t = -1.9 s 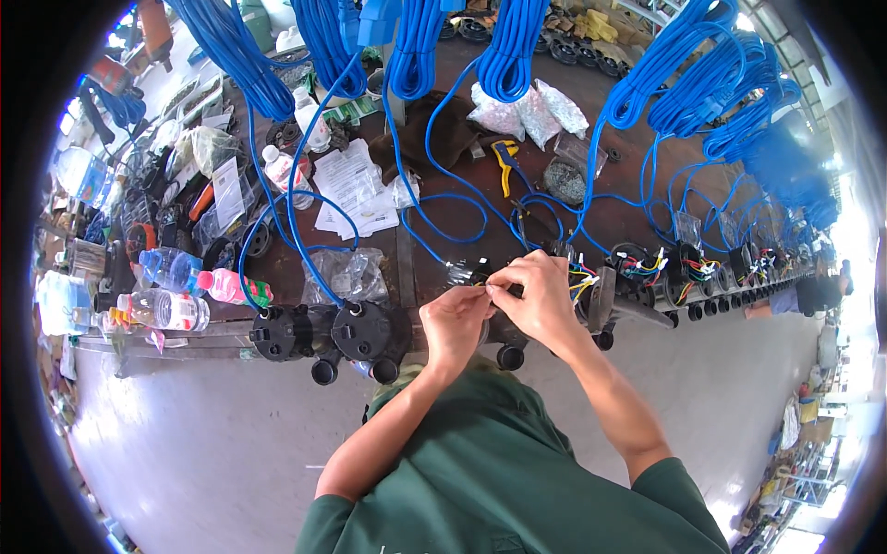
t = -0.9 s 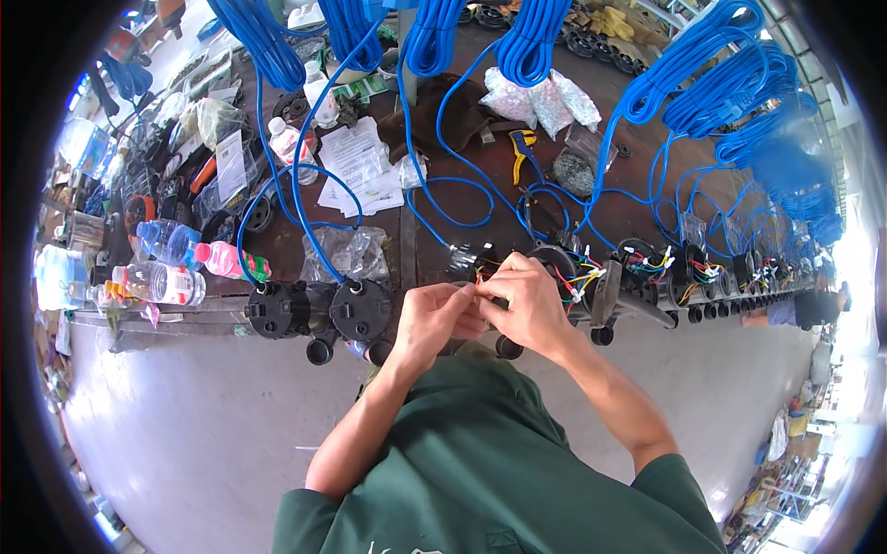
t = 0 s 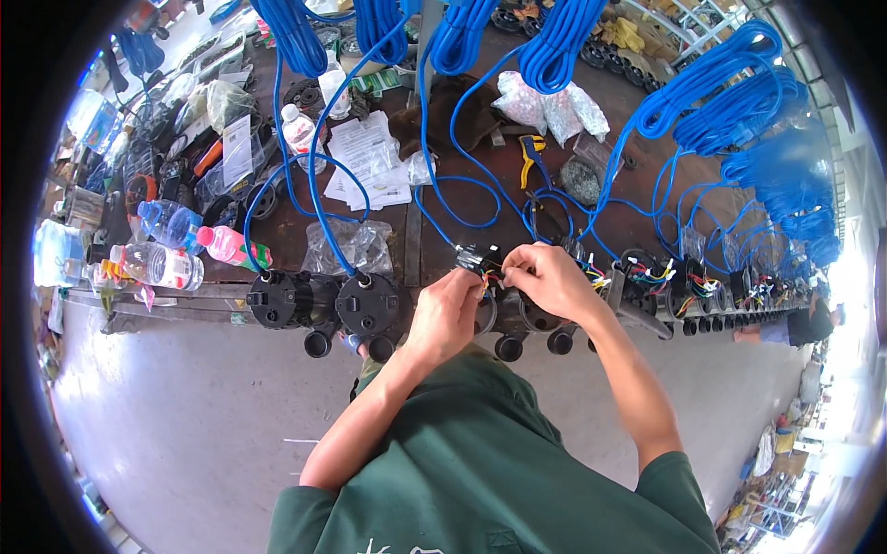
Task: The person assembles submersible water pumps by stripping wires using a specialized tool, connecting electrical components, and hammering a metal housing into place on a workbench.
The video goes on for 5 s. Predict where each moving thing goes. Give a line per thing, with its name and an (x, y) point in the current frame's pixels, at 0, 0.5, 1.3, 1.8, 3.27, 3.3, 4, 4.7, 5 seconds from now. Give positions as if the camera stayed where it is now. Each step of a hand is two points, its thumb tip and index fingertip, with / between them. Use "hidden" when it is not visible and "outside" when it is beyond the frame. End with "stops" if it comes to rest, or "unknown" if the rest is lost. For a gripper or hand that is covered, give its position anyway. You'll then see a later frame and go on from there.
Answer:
black pump cap with blue cord and loose yellow wire: (481, 262) (482, 264) (479, 260) (476, 260) (441, 285) (447, 281) (446, 268) stops
left hand: (478, 286)/(476, 285) (482, 267)/(489, 267) (490, 268)/(494, 270) (493, 300)/(491, 289) (446, 295)/(448, 253) (448, 295)/(449, 249) (453, 268)/(459, 256) (453, 266)/(454, 269) (453, 264)/(458, 262)
right hand: (509, 274)/(509, 273) (539, 223)/(537, 214) (509, 228)/(522, 239) (506, 257)/(481, 228) (465, 283)/(451, 268) (471, 281)/(456, 263) (483, 311)/(483, 308) (494, 287)/(495, 285) (500, 281)/(506, 284)

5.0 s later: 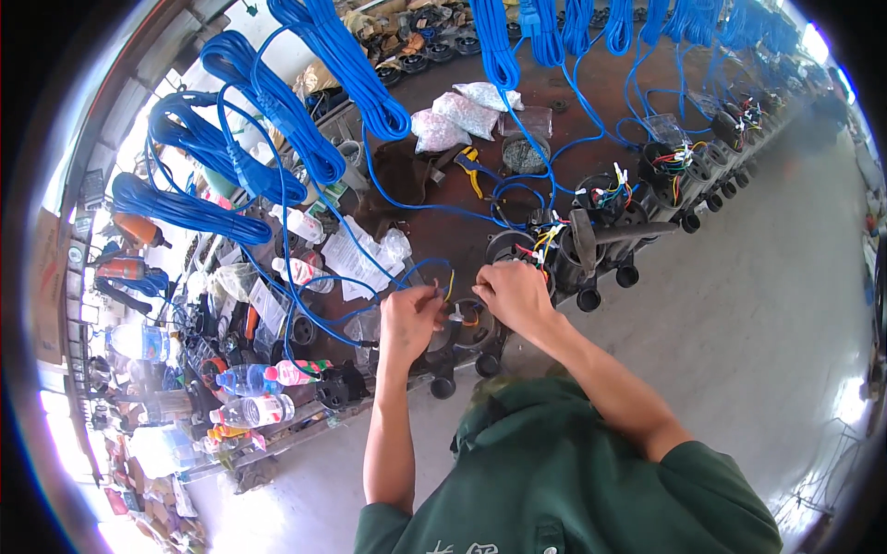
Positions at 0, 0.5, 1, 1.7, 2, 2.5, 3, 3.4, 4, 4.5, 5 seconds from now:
black pump cap with blue cord and loose yellow wire: (431, 305) (430, 306) (419, 304) (413, 291) (422, 297) (435, 293) (441, 282) (417, 272) (399, 267) (409, 278) (419, 287)
left hand: (434, 298)/(439, 294) (424, 296)/(429, 296) (399, 297)/(404, 296) (392, 279)/(396, 277) (398, 275)/(402, 273) (417, 274)/(405, 259) (422, 289)/(423, 264) (398, 277)/(395, 247) (383, 271)/(372, 254) (399, 289)/(383, 277) (418, 295)/(392, 283)
right hand: (477, 288)/(485, 286) (476, 328)/(477, 324) (479, 326)/(484, 322) (444, 306)/(459, 292) (448, 279)/(458, 276) (457, 293)/(465, 286) (456, 281)/(464, 272) (430, 266)/(438, 257) (433, 313)/(439, 292) (445, 303)/(451, 298) (437, 285)/(442, 264)

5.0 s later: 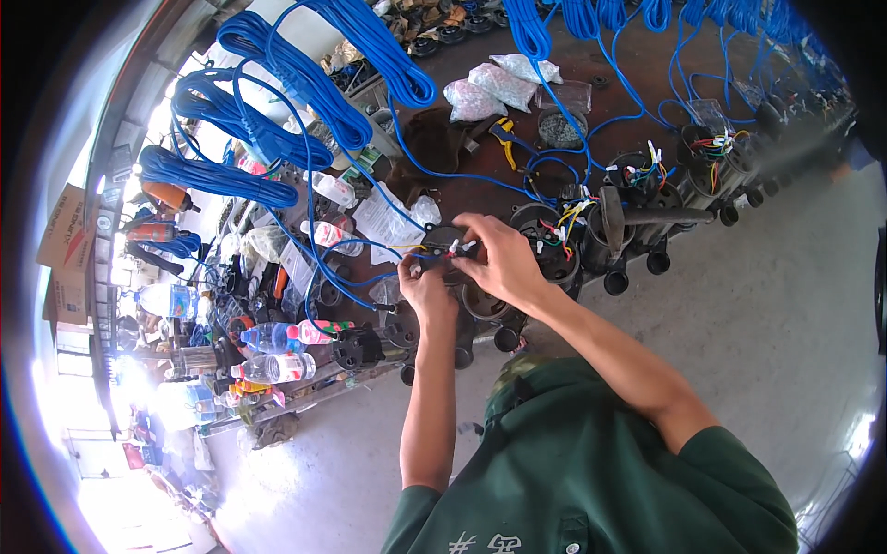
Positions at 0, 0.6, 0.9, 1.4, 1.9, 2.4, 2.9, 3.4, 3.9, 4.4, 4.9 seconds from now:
black pump cap with blue cord and loose yellow wire: (441, 253) (436, 278) (427, 271) (428, 269) (419, 261) (446, 284) (443, 282) (447, 279) (466, 281) stops
left hand: (440, 262)/(416, 249) (420, 279)/(410, 262) (413, 275)/(403, 256) (411, 273)/(403, 250) (403, 264)/(392, 247) (435, 270)/(439, 256) (444, 272)/(439, 264) (469, 286)/(466, 281) (485, 281)/(482, 276) (508, 284)/(509, 279) (513, 288)/(515, 285)
right hand: (456, 253)/(462, 232) (504, 314)/(505, 297) (478, 301)/(479, 291) (487, 302)/(488, 292) (501, 305)/(500, 298) (510, 306)/(498, 302) (494, 290)/(492, 286) (499, 286)/(504, 280) (501, 287)/(505, 283) (519, 283)/(519, 277) (529, 288)/(530, 272)

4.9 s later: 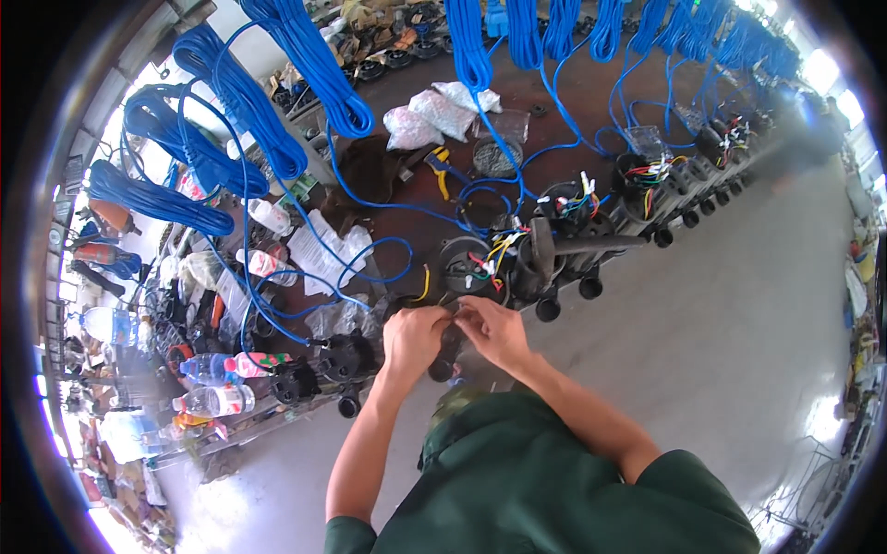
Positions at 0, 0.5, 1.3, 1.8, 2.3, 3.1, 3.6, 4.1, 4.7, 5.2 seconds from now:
left hand: (446, 320)/(448, 316) (436, 325)/(439, 321) (436, 329)/(442, 326) (442, 333)/(449, 328) (443, 334)/(452, 324) (444, 319)/(449, 310) (429, 314)/(430, 303) (403, 297)/(397, 282) (650, 365)/(650, 341) (497, 343)/(492, 341)
right hand: (461, 319)/(463, 303) (460, 324)/(459, 319) (460, 331)/(458, 325) (468, 334)/(467, 321) (468, 325)/(467, 332) (473, 311)/(473, 324) (549, 294)/(554, 294) (587, 352)/(590, 350) (637, 334)/(634, 326) (596, 261)/(596, 221)

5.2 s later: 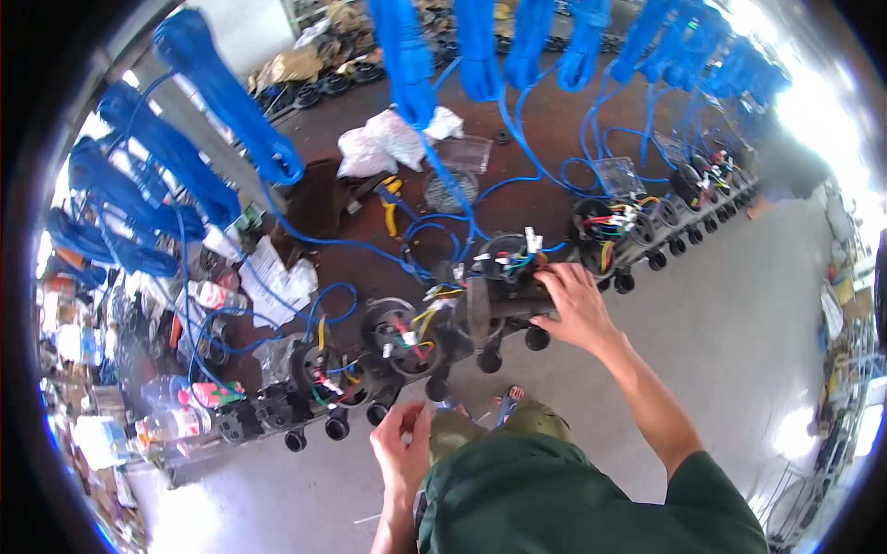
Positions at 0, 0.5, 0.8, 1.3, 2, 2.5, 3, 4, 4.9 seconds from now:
black pump cap with blue cord and capped wires: (392, 327) (392, 327) (392, 327) (365, 335) (411, 328) (402, 341) (398, 334) (404, 306) (418, 266)
hammer with dark handle: (499, 309) (511, 314) (596, 294) (551, 280) (564, 275) (574, 272) stops
left hand: (422, 411)/(418, 406) (391, 369)/(397, 368) (378, 366)/(388, 365) (356, 356)/(366, 359) (424, 346)/(388, 311) (391, 364)/(373, 320) (383, 375)/(361, 323) (397, 325)/(370, 296) (395, 324)/(399, 312)
right hand: (539, 320)/(540, 278) (544, 318)/(543, 299) (621, 301)/(619, 283) (578, 290)/(575, 265) (511, 288)/(509, 279) (399, 268)/(413, 257) (445, 259)/(442, 251) (387, 269)/(378, 279) (414, 244)/(401, 256)

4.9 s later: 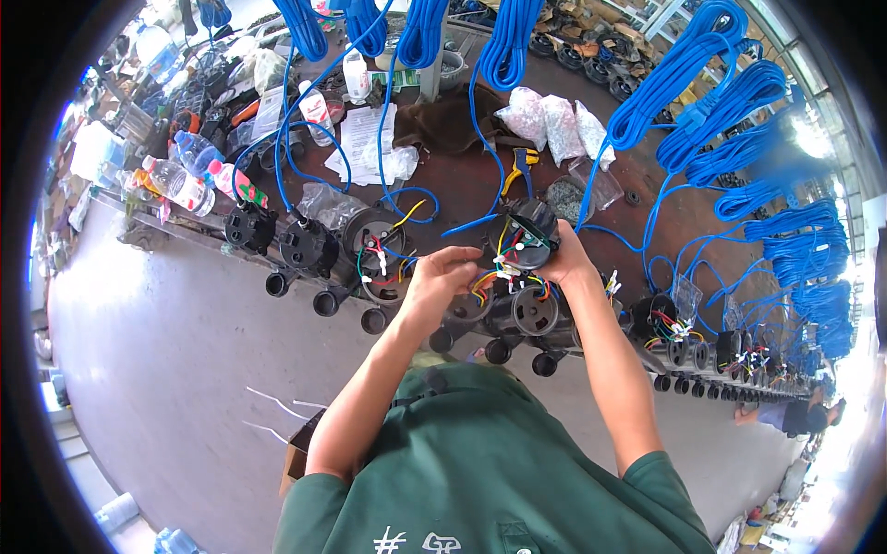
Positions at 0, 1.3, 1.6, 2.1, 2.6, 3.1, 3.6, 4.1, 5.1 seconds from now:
black pump cap with blue cord and capped wires: (528, 235) (489, 279) (487, 284) (480, 292) (475, 298) (461, 291) (462, 291) stops
hammer with dark handle: (631, 349) (631, 349) (631, 349) (631, 349) (631, 349) (631, 349) (631, 349) (631, 349) (547, 359)
left hand: (472, 262)/(479, 256) (478, 310)/(448, 268) (478, 315)/(449, 270) (475, 330)/(441, 275) (486, 323)/(458, 279) (440, 343)/(417, 290) (455, 355)/(437, 340) (472, 301)/(461, 264) (475, 298)/(466, 268)
right hand: (533, 217)/(517, 216) (504, 232)/(499, 240) (511, 239)/(508, 247) (494, 250)/(491, 255) (473, 268)/(471, 267) (459, 266)/(459, 260) (462, 275)/(459, 265) (574, 280)/(550, 257) (534, 377)/(533, 382)

